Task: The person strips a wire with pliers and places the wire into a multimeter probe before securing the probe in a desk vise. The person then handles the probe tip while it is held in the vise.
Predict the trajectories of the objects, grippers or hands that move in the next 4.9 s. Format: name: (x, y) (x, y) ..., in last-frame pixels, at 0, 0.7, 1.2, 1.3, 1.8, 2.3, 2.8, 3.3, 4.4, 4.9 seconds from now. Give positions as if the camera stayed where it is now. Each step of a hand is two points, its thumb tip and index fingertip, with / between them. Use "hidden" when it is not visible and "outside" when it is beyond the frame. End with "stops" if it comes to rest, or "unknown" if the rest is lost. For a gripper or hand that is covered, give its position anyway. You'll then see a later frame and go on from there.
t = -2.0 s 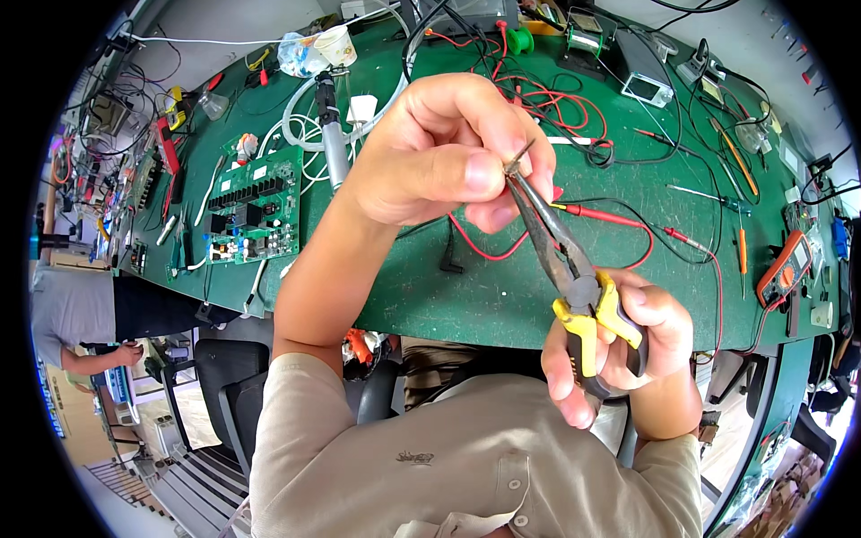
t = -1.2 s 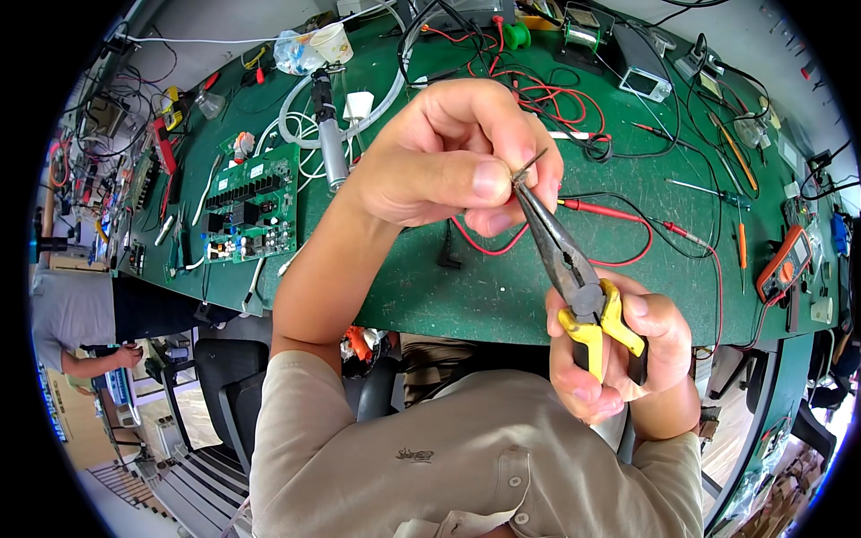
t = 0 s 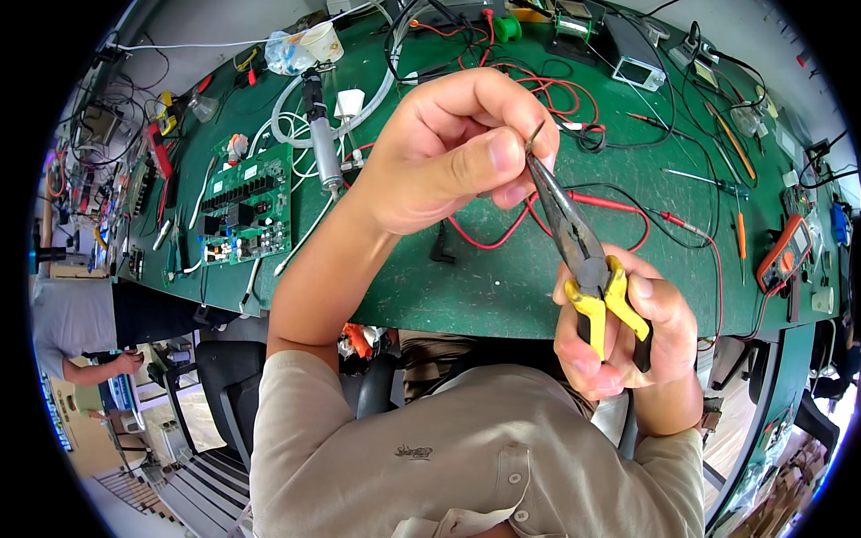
yellow-handled needle-nose pliers: (593, 278) (607, 231) (616, 211) (619, 208) (625, 180) (603, 134) (629, 146) (598, 126) (555, 106) (572, 108)
red multimeter probe: (518, 172) (533, 149) (531, 147) (526, 151) (521, 144) (509, 133) (527, 130) (500, 97) (481, 104) (483, 110)
left hand: (504, 151)/(527, 144) (521, 121)/(542, 127) (524, 116)/(546, 120) (526, 109)/(549, 116) (520, 99)/(548, 106) (509, 88)/(523, 96) (527, 106)/(550, 82) (506, 79)/(514, 60) (484, 70)/(483, 76) (494, 74)/(498, 66)
right hand: (643, 271)/(558, 294) (625, 265)/(616, 222) (624, 244)/(632, 195) (629, 241)/(637, 192) (639, 217)/(646, 164) (630, 165)/(632, 125) (636, 171)/(647, 127) (625, 159)/(622, 106) (597, 134)/(590, 101) (600, 143)/(596, 82)

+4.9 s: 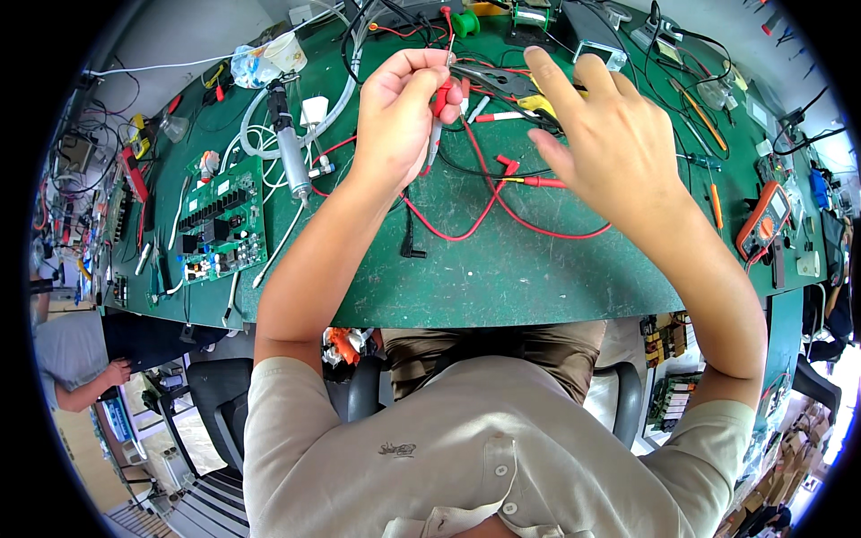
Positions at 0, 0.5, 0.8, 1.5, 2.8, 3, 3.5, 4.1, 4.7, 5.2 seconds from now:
yellow-handled needle-nose pliers: (525, 93) (535, 106) (555, 122) (587, 125) hidden hidden hidden hidden hidden hidden
red multimeter probe: (439, 104) (450, 94) (459, 98) (456, 121) (494, 141) (466, 153) (444, 162) (442, 157) (447, 132) (493, 131)
left hand: (446, 68)/(450, 60) (460, 74)/(462, 65) (467, 76)/(471, 67) (458, 76)/(482, 69) (496, 140)/(496, 98) (488, 166)/(489, 102) (481, 167)/(484, 130) (482, 155)/(481, 118) (479, 137)/(466, 89) (471, 131)/(471, 108)
right hand: (557, 124)/(546, 64) (552, 117)/(564, 118) (574, 136)/(573, 144) (600, 140)/(604, 130) (550, 128)/(545, 102) (555, 128)/(542, 104) (549, 129)/(533, 105) (547, 119)/(525, 99) (535, 110)/(511, 75) (532, 132)/(529, 99)

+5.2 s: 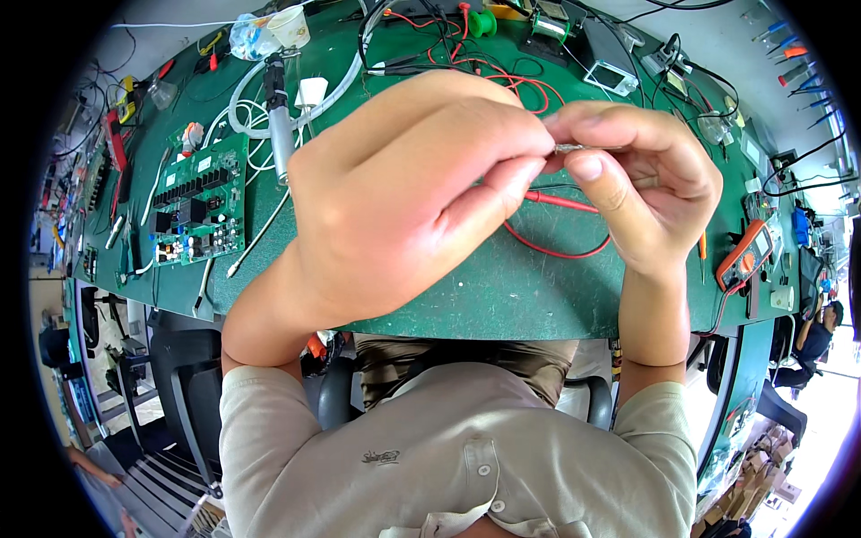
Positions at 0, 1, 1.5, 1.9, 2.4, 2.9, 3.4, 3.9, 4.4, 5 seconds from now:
red multimeter probe: (538, 153) hidden hidden (496, 144) (522, 108) (460, 74) (471, 67) (455, 75) (496, 66) (481, 73)
left hand: (512, 148)/(525, 126) (502, 163)/(519, 145) (541, 197)/(527, 170) (494, 157)/(502, 122) (540, 126)/(528, 94) (461, 41)/(475, 31) (482, 63)/(473, 46) (482, 64)/(451, 50) (490, 70)/(469, 35) (489, 94)/(481, 70)
right hand: (575, 162)/(583, 128) (546, 168)/(556, 146) (613, 157)/(607, 136) (546, 138)/(547, 119) (569, 125)/(556, 102) (482, 166)/(471, 146) (467, 179)/(470, 166) (466, 182)/(457, 172) (495, 149)/(458, 159) (524, 108)/(508, 107)

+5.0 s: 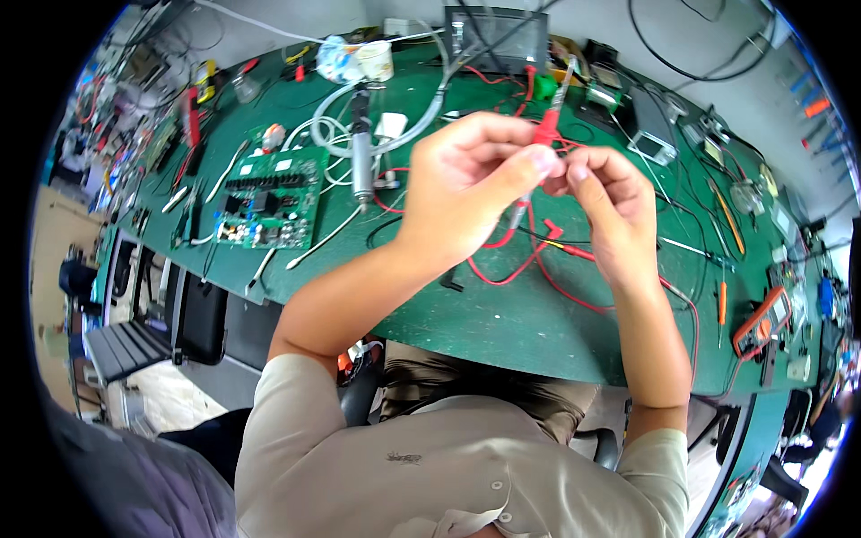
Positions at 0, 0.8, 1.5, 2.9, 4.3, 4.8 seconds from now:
red multimeter probe: (542, 141) (605, 207) (630, 204) (607, 153) (579, 180) (545, 169)
left hand: (546, 160)/(542, 140) (599, 221)/(594, 209) (615, 229)/(606, 210) (604, 170)/(597, 160) (584, 175)/(582, 194) (543, 171)/(550, 191)
right hand: (571, 173)/(559, 170) (625, 185)/(622, 181) (654, 179)/(651, 160) (656, 154)/(630, 97) (621, 134)/(607, 127) (582, 123)/(568, 124)

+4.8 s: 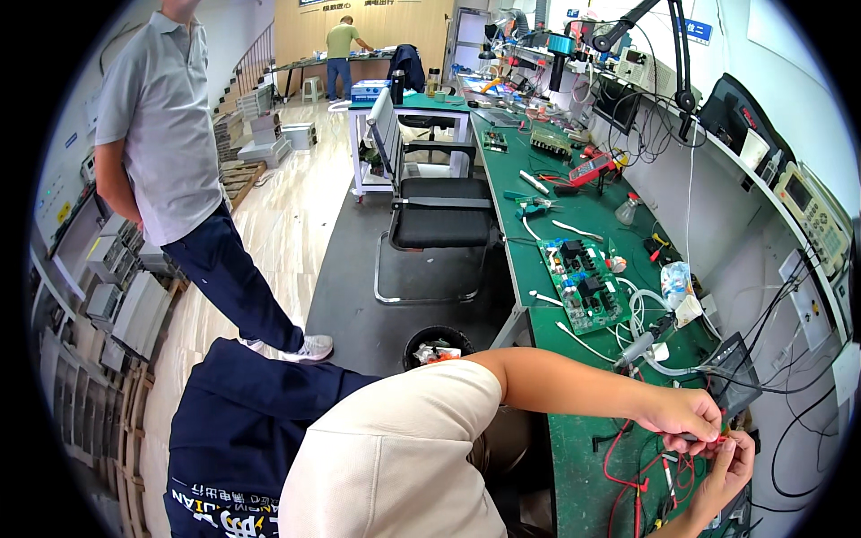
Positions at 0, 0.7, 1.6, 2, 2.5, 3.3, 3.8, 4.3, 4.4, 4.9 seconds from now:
red multimeter probe: (709, 440) (716, 440) (731, 428) (735, 430) (735, 431) (738, 426) (728, 421) (723, 423) (726, 432) (732, 428)
left hand: (713, 437)/(704, 447) (719, 436)/(710, 446) (728, 430)/(738, 425) (731, 429)/(738, 425) (733, 429)/(743, 425) (737, 421)/(743, 419) (732, 426)/(742, 421) (732, 428)/(735, 422) (733, 432)/(734, 426) (735, 437)/(734, 432)
right hand: (734, 438)/(728, 436) (743, 442)/(735, 437) (744, 439)/(742, 432) (751, 443)/(748, 431) (751, 448)/(749, 439) (753, 445)/(751, 433) (746, 441)/(751, 431) (739, 440)/(744, 433) (742, 448)/(745, 440) (746, 466)/(748, 454)

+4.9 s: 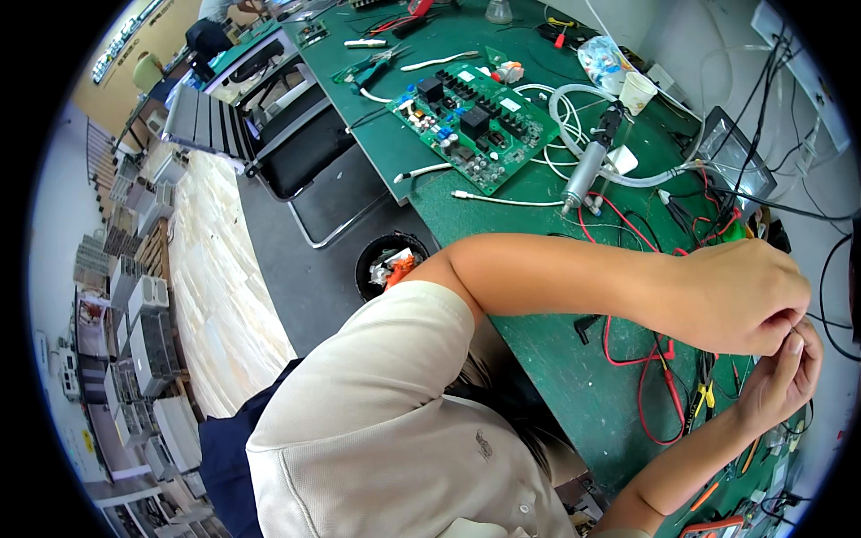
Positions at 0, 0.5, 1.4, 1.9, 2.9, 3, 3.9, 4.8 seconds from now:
red multimeter probe: (771, 299) (779, 294) (739, 228) (664, 187) (658, 186) (657, 188) (726, 259) (707, 306)
left hand: (781, 326)/(778, 314) (778, 300)/(778, 290) (736, 231)/(748, 224) (655, 190)/(659, 182) (657, 188)/(655, 189) (657, 188)/(655, 188) (724, 276)/(730, 257) (488, 376)/(501, 359)
right hand: (795, 338)/(795, 317) (786, 308)/(789, 291) (806, 306)/(802, 282) (803, 311)/(800, 283) (802, 308)/(792, 294) (800, 308)/(790, 293) (700, 288)/(703, 261) (695, 316)/(682, 300)

